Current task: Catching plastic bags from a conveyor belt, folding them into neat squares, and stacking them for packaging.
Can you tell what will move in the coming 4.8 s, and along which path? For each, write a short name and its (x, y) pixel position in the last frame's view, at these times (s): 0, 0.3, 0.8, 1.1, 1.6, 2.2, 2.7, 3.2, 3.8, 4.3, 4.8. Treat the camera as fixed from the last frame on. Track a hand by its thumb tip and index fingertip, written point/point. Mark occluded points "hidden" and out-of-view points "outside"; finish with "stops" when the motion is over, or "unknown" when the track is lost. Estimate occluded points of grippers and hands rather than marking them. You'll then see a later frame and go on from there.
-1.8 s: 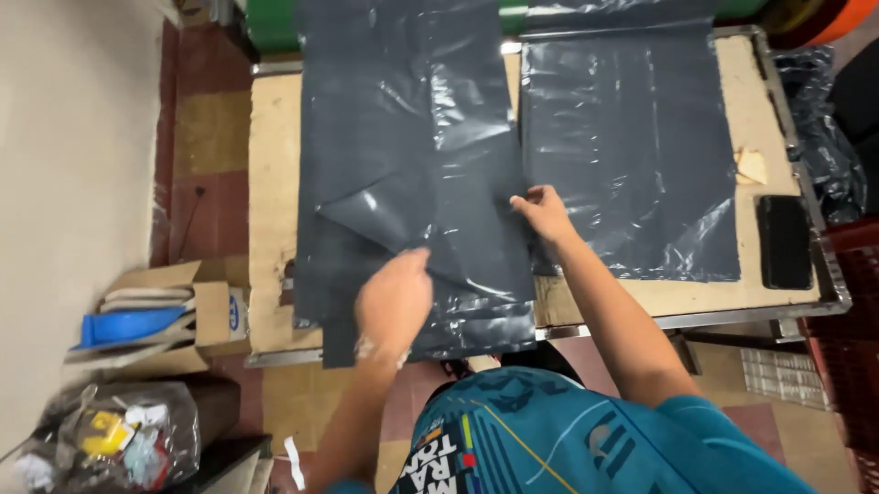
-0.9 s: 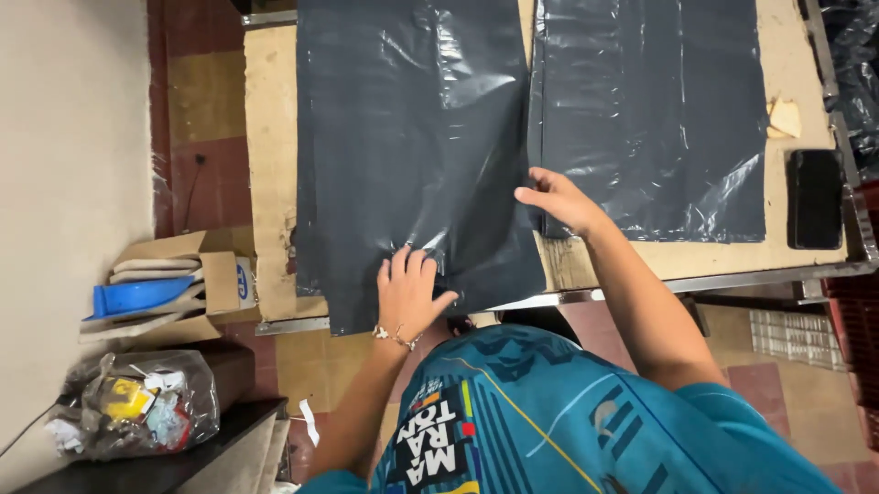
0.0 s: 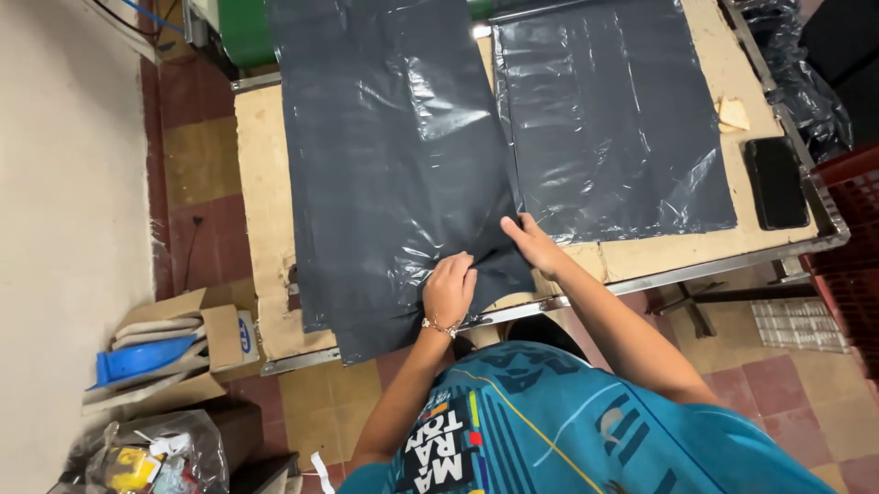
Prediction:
bunch of black plastic bags: (398, 158) (390, 155) (401, 152) (400, 167) (413, 147) (426, 255) (408, 129) (417, 158) (416, 161) (413, 157) (419, 225)
left hand: (474, 268)/(473, 259) (424, 238)/(421, 232) (461, 230)/(457, 223) (521, 310)/(518, 297) (413, 291)/(412, 291) (249, 332)/(314, 279) (309, 177)/(299, 195) (352, 274)/(343, 282) (439, 148)/(420, 124) (393, 137)/(400, 130) (286, 218)/(326, 213)
right hand: (494, 219)/(503, 218) (514, 226)/(511, 218) (537, 245)/(518, 231) (498, 220)/(501, 213) (536, 150)/(540, 109) (629, 205)/(617, 209) (493, 87)/(494, 90) (538, 213)/(544, 202) (458, 87)/(481, 47) (453, 84)/(458, 66) (512, 195)/(511, 192)

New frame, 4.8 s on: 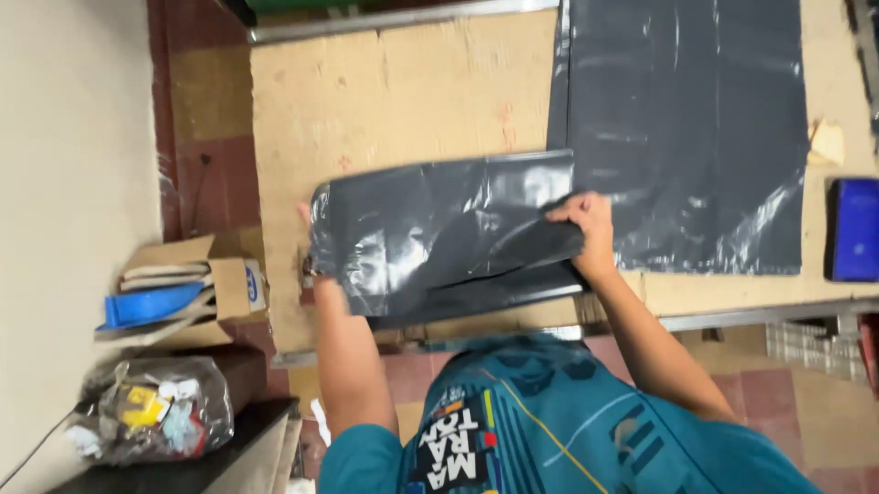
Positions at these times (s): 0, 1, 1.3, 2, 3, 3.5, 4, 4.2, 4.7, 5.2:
bunch of black plastic bags: (446, 236) (455, 240) (466, 244) (475, 248) (387, 252) stops
bunch of black plastic bags: (683, 126) (683, 126) (683, 126) (683, 126) (644, 69) (656, 68) (674, 42) (664, 70) (662, 79) (646, 86)
left hand: (300, 202)/(343, 195) (389, 331)/(377, 316) (412, 352)/(404, 354) (418, 249)/(403, 245) (574, 221)/(554, 220) (574, 218)/(566, 200) (582, 222)/(600, 207) (586, 227)/(605, 220) (604, 258)/(606, 245) (694, 219)/(720, 194)
right hand: (555, 217)/(554, 214) (569, 300)/(558, 287) (449, 340)/(434, 303) (549, 288)/(540, 291) (754, 222)/(772, 222) (791, 202)/(829, 179) (873, 143)/outside (850, 225)/outside (853, 204)/(857, 191) (801, 199)/(805, 184)

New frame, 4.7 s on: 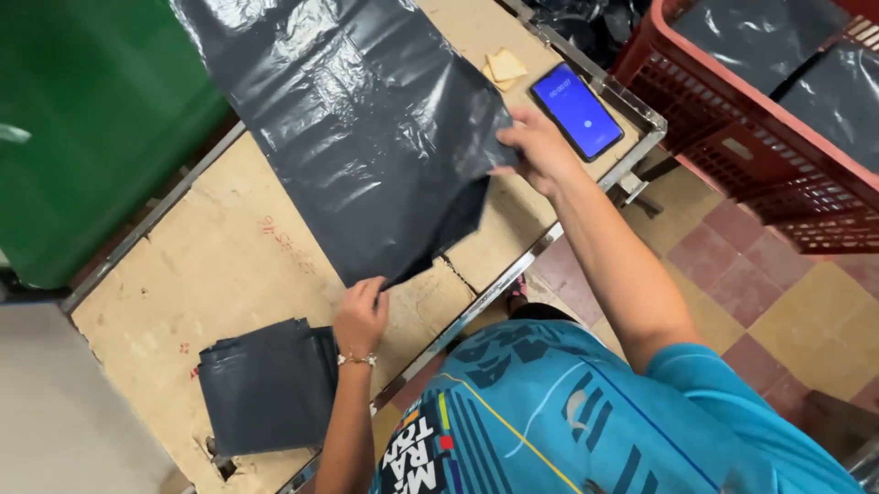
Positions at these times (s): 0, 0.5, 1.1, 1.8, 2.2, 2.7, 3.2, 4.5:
bunch of black plastic bags: (357, 117) (348, 133) (378, 138) (360, 152) (361, 264) (377, 146) (364, 137) (390, 191)
left hand: (386, 290)/(384, 277) (413, 220)/(405, 196) (469, 252)/(467, 235) (386, 318)/(387, 314) (349, 425)/(356, 400) (248, 148)/(256, 168) (355, 127)/(344, 119) (401, 274)/(399, 280)
right hand: (494, 133)/(498, 116) (461, 155)/(452, 144) (549, 176)/(554, 166) (534, 144)/(511, 127) (616, 172)/(607, 150) (381, 16)/(387, 2) (368, 27)/(371, 16) (410, 267)/(394, 237)

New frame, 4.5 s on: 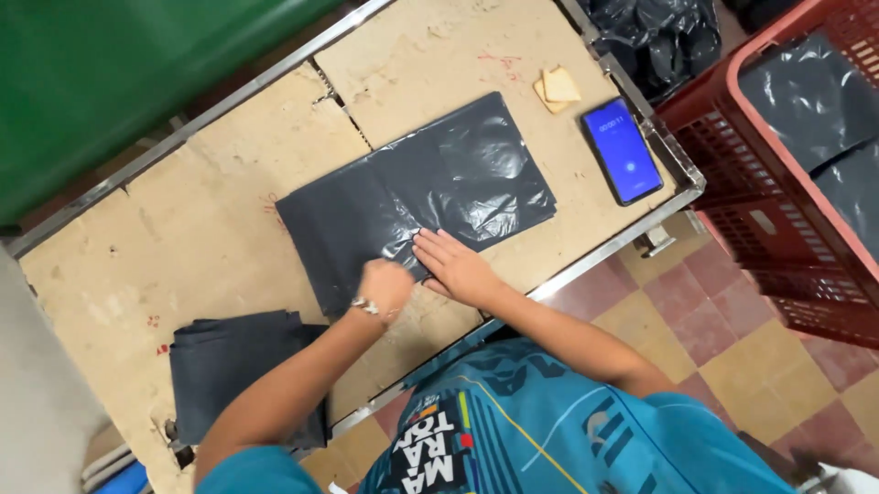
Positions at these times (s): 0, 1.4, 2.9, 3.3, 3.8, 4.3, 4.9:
bunch of black plastic bags: (240, 377) (240, 377) (269, 377) (353, 376) outside (813, 102) hidden
bunch of black plastic bags: (419, 199) (492, 197) (252, 387) (371, 394) outside (824, 92) hidden
bunch of black plastic bags: hidden hidden (207, 198) (207, 198) (207, 198) (207, 198) (250, 276)
left hand: (407, 281)/(403, 287) (424, 193)/(415, 195) (220, 374)/(197, 362) (296, 413)/(181, 402) (641, 274)/(645, 277) (459, 320)/(463, 316) (197, 346)/(188, 344)
right hand: (424, 283)/(414, 248) (651, 169)/(656, 154) (276, 374)/(272, 301) (416, 373)/(401, 347) outside (830, 127)/(855, 127) (353, 235)/(364, 224)

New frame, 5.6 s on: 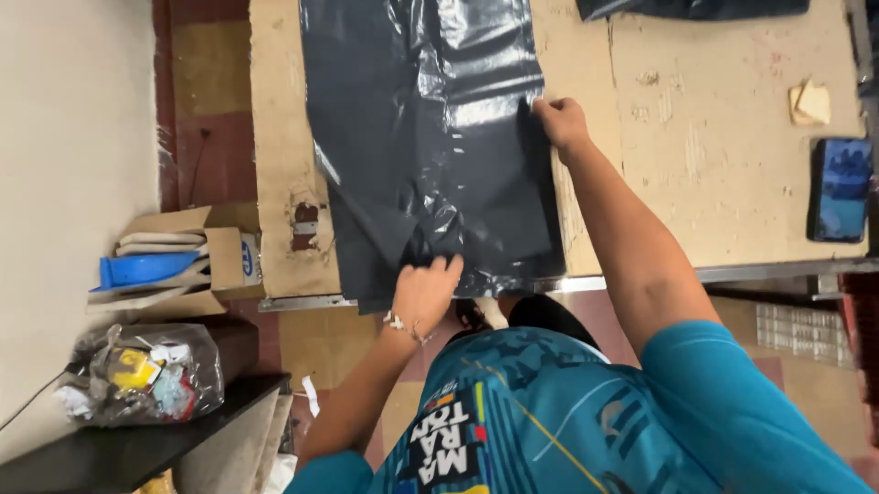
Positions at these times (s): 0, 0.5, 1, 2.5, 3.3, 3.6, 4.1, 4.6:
bunch of black plastic bags: (433, 137) (424, 100) (417, 91) (391, 21) outside (428, 52) (422, 79) (437, 108)
left hand: (448, 277)/(456, 260) (452, 189)/(420, 149) (484, 130)/(468, 93) outside outside (427, 166)/(435, 151) (548, 253)/(548, 238) (322, 210)/(318, 203)
right hand: (533, 99)/(549, 105) (510, 69)/(526, 74) (493, 90)/(504, 83) (496, 105)/(508, 87) (502, 61)/(494, 52) (511, 110)/(495, 111) (496, 136)/(499, 129) (548, 192)/(573, 155)

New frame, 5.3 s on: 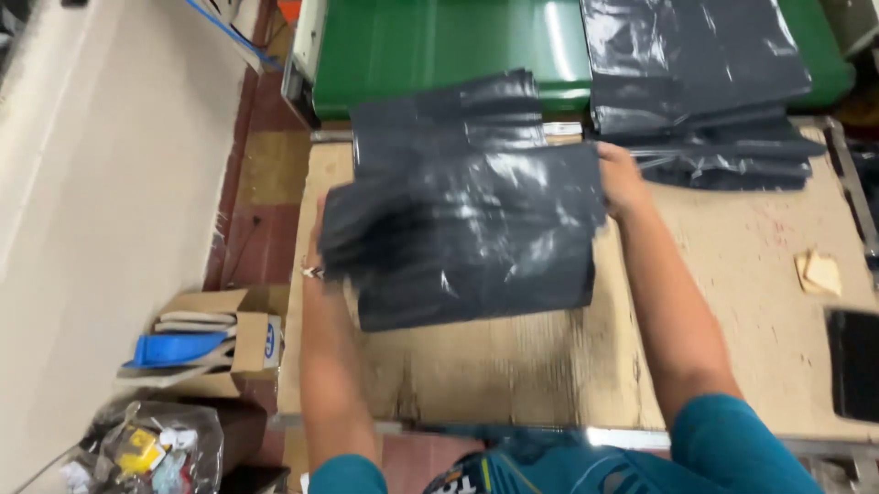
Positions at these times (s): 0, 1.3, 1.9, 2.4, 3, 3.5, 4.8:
bunch of black plastic bags: (464, 213) (467, 243) (480, 291) (469, 318) (474, 336) (508, 355) (474, 310)
bunch of black plastic bags: (703, 96) (703, 96) (703, 96) hidden hidden hidden (727, 107)
left hand: (327, 210)/(361, 219) (495, 262)/(486, 236) (370, 233)/(426, 240) (364, 359)/(357, 324) (396, 399)/(387, 396) (431, 328)/(440, 334) (586, 158)/(579, 167)
right hand: (585, 167)/(582, 169) (524, 187)/(551, 176) (558, 282)/(569, 272) (569, 344)/(551, 312) (529, 386)/(526, 374) (525, 404)/(513, 404) (810, 189)/(829, 189)

